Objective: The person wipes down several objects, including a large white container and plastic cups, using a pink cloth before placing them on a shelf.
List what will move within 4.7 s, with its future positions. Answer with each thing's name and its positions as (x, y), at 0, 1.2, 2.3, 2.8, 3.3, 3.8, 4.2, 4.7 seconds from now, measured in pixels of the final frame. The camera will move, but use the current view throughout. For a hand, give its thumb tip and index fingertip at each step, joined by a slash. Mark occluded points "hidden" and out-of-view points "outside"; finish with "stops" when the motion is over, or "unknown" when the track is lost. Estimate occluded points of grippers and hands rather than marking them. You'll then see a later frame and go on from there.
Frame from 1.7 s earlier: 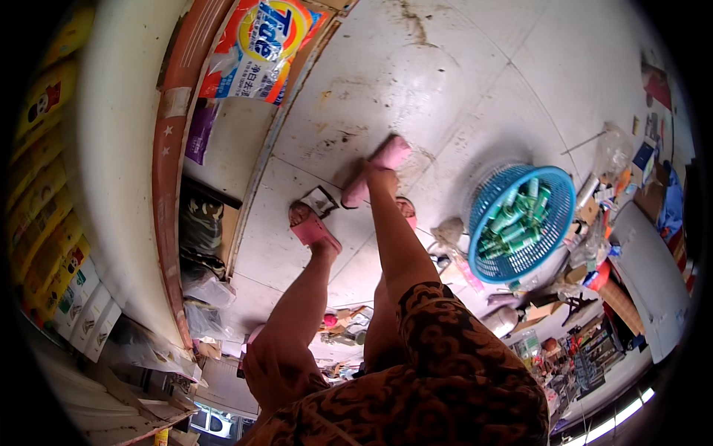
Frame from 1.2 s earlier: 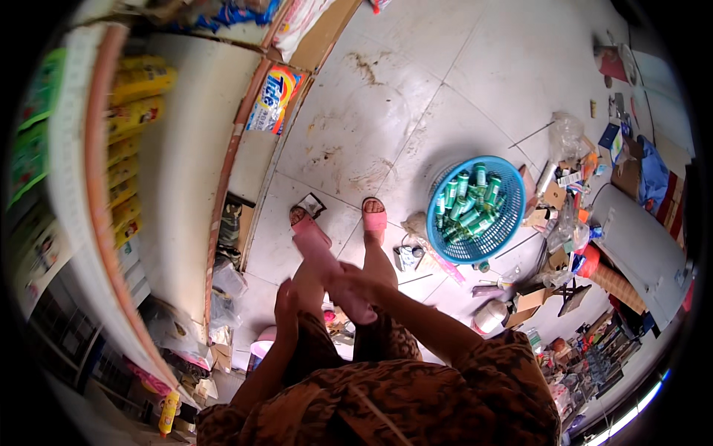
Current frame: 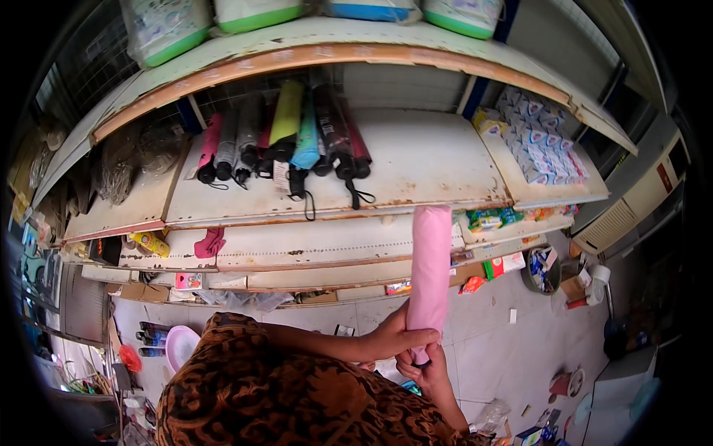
left hand: (432, 336)/(435, 298) (323, 223)/(333, 210) (335, 356)/(340, 353) (316, 391)/(322, 385) (322, 409)/(326, 401) outside/(308, 438) outside/(317, 437) outside/(327, 443)
right hand: (438, 340)/(405, 357) (349, 410)/(344, 410) (283, 402)/(277, 402) (273, 442)/(272, 440) outside outside outside outside

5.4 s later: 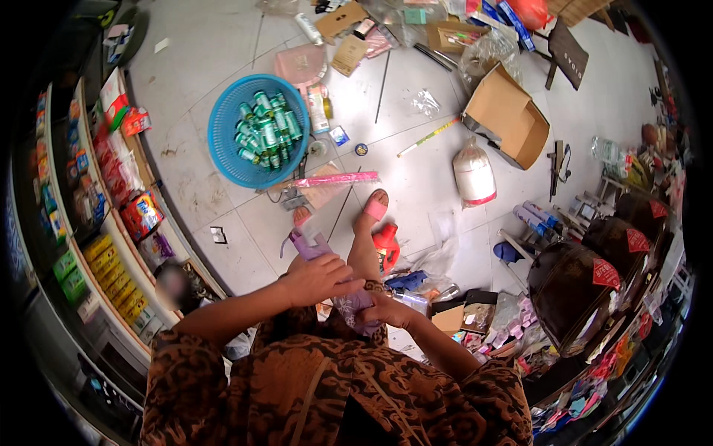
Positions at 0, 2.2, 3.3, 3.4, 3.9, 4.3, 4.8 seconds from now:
lilac folded umbrella: (334, 285) (133, 420) (135, 392) (135, 392) hidden hidden hidden
left hand: (337, 288)/(362, 279) (132, 422)/(134, 416) (135, 409)/(138, 408) (134, 404)/(136, 403) (107, 406)/(106, 402) unknown
right hand: (361, 321)/(345, 306) (181, 296)/(187, 291) (189, 298)/(195, 295) (192, 299)/(198, 296) (233, 321)/(239, 318) (281, 320)/(284, 321) (305, 333)/(305, 332)

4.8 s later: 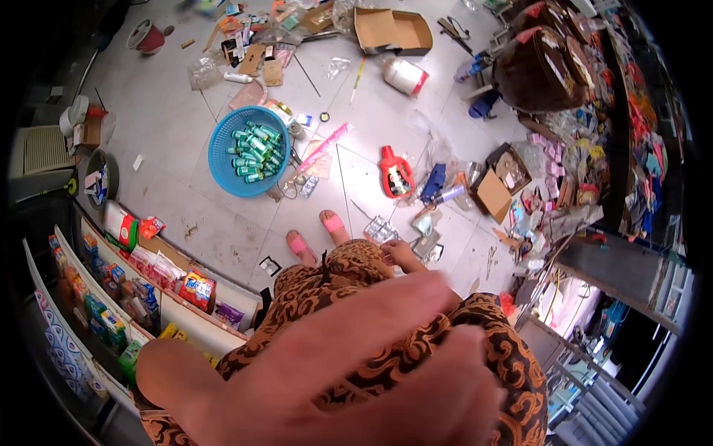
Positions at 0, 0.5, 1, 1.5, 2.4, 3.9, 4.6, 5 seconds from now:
large white container in plastic wrap: (405, 76) (405, 76) (405, 76) (405, 76) (405, 76) (409, 81) (415, 80) (374, 63)
left hand: (400, 405)/(401, 411) (276, 252)/(261, 258) (289, 237)/(281, 244) (311, 208)/(296, 222) (352, 146)/(347, 166) (393, 145)/(387, 144) (390, 146)/(388, 146) (389, 156)/(388, 157)
right hand: (384, 246)/(383, 248) (352, 262)/(357, 258) (382, 238)/(384, 242) (406, 186)/(403, 191) (428, 133)/(424, 141) (399, 65)/(402, 64) (429, 77)/(432, 73) (393, 50)/(396, 47)

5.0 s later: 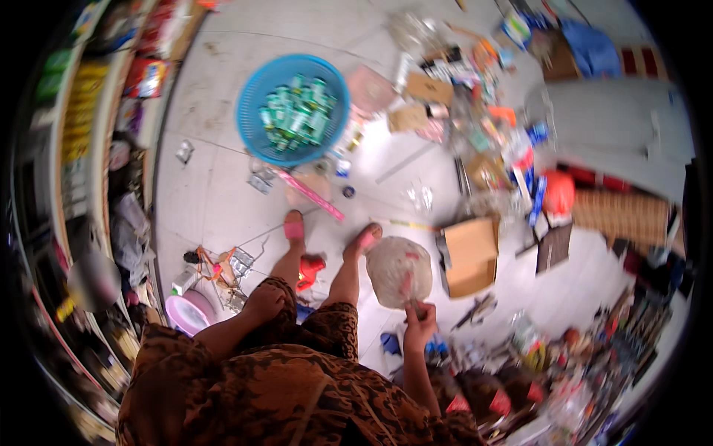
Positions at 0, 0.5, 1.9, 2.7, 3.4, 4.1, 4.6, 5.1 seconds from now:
large white container in plastic wrap: (399, 271) (331, 242) (64, 250) (31, 241) (34, 247) (41, 243) stops
pink cloth: hidden (59, 263) (59, 263) (67, 251) (62, 287) (38, 271) (40, 270) (47, 228)
left hand: (280, 301)/(281, 298) (283, 325)/(281, 320) (115, 302)/(120, 300) (71, 243)/(70, 248) (64, 288)/(65, 283) (42, 257)/(35, 254) stops
right hand: (408, 305)/(414, 307) (361, 268)/(373, 263) (49, 242)/(49, 237) (20, 232)/(19, 228) (23, 240)/(24, 236) (37, 258)/(36, 250) (50, 264)/(45, 257) (51, 212)/(56, 216)

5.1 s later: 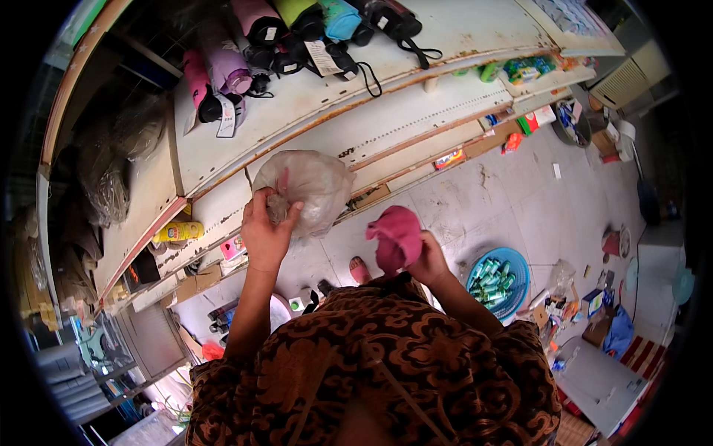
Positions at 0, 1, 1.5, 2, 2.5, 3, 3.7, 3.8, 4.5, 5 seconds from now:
large white container in plastic wrap: (303, 192) (439, 264) (480, 295) (508, 299) (512, 301) (489, 319) (499, 319) (494, 320) (492, 322) (489, 337)
pink cloth: (396, 237) (534, 324) (572, 371) (591, 369) (576, 353) (587, 385) (587, 399) (572, 379) (578, 402) (571, 362)
left hand: (288, 204)/(274, 194) (429, 264)/(421, 247) (480, 285)/(474, 273) (508, 294)/(504, 279) (502, 295)/(507, 279) (495, 301)/(497, 284) (503, 301)/(518, 247) (501, 303)/(511, 244) (504, 298)/(505, 235) (507, 306)/(528, 246)
right hand: (416, 233)/(393, 225) (461, 268)/(476, 244) (490, 300)/(507, 284) (511, 304)/(535, 284) (529, 295)/(539, 274) (500, 314)/(514, 295) (502, 321)/(519, 298) (519, 309)/(524, 284) (500, 327)/(517, 309) (541, 287)/(531, 278)

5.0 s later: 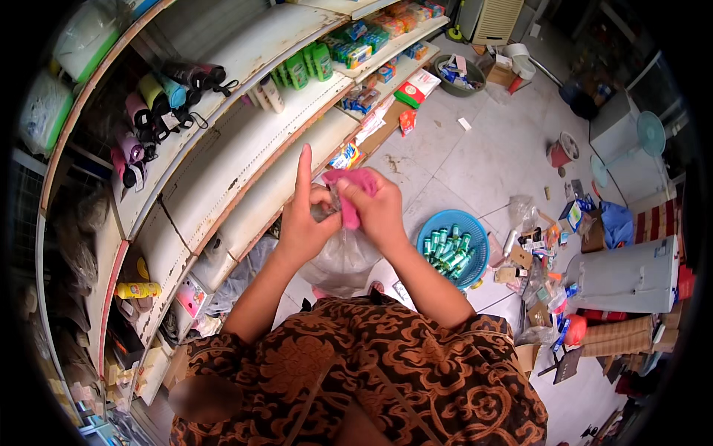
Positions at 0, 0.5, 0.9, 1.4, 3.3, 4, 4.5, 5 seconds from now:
large white container in plastic wrap: (338, 250) (332, 242) (342, 239) (336, 252) (324, 200) (320, 213) stops
pink cloth: (351, 192) (373, 172) (361, 198) (356, 186) (350, 206) (350, 206) (346, 217) (367, 219)
left hand: (344, 215)/(300, 150) (340, 206)/(294, 141) (344, 205)/(299, 137) (350, 208)/(316, 140) (303, 177)/(303, 165) (302, 180)/(306, 178) (293, 183)/(299, 180) (293, 184)/(301, 181)
right hand: (350, 176)/(344, 177) (367, 164)/(366, 155) (364, 193)/(371, 188) (358, 172)/(352, 171) (329, 249)/(321, 202) (321, 244)/(313, 202) (325, 249)/(310, 213) (347, 258)/(334, 228)

